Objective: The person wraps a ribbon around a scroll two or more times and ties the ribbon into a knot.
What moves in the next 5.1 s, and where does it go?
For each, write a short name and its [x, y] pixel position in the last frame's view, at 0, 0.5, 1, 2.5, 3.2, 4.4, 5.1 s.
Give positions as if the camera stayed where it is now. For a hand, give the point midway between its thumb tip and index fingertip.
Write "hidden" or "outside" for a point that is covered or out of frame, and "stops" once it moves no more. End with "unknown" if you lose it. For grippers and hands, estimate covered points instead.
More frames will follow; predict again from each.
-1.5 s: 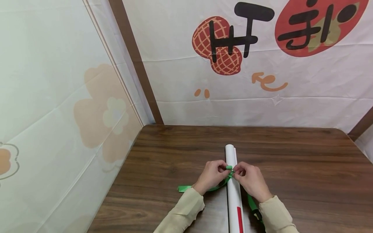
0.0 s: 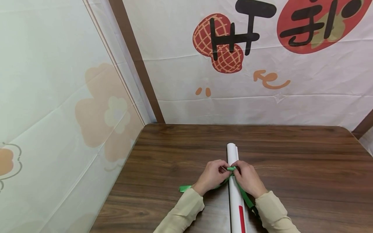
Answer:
left hand: [223, 171] [220, 169] [217, 169] [199, 177] [209, 168] [202, 170] [203, 169]
right hand: [225, 168] [227, 168] [231, 166] [244, 173] [238, 171] [247, 174] [248, 174]

